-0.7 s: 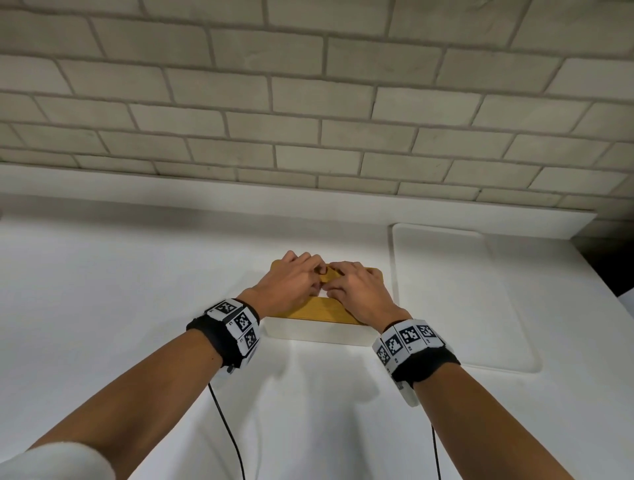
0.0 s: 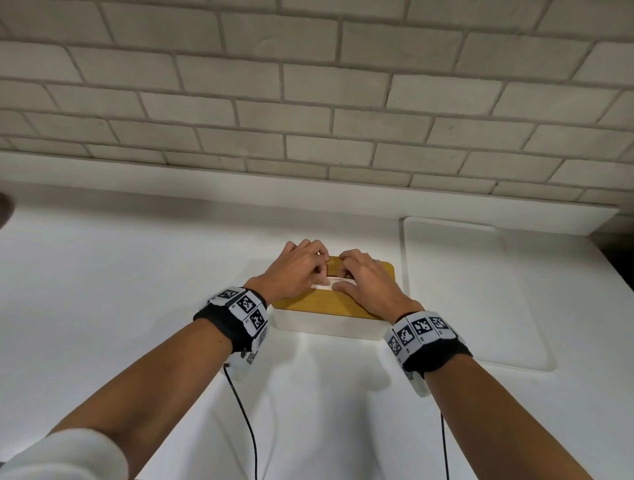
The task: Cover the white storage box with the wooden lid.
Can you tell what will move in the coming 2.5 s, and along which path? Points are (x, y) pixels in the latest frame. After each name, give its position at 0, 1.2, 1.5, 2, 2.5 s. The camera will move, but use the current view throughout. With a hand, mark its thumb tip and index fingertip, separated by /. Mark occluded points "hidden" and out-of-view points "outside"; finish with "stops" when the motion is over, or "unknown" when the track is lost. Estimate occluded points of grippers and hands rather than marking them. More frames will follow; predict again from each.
left hand: (330, 280)/(321, 279) (329, 283)/(321, 276) (326, 275)/(320, 279) (321, 270)/(315, 273) (309, 272)/(310, 274)
right hand: (334, 283)/(342, 278) (342, 285)/(351, 280) (342, 276)/(344, 279) (343, 277)/(348, 274) (355, 276)/(354, 286)

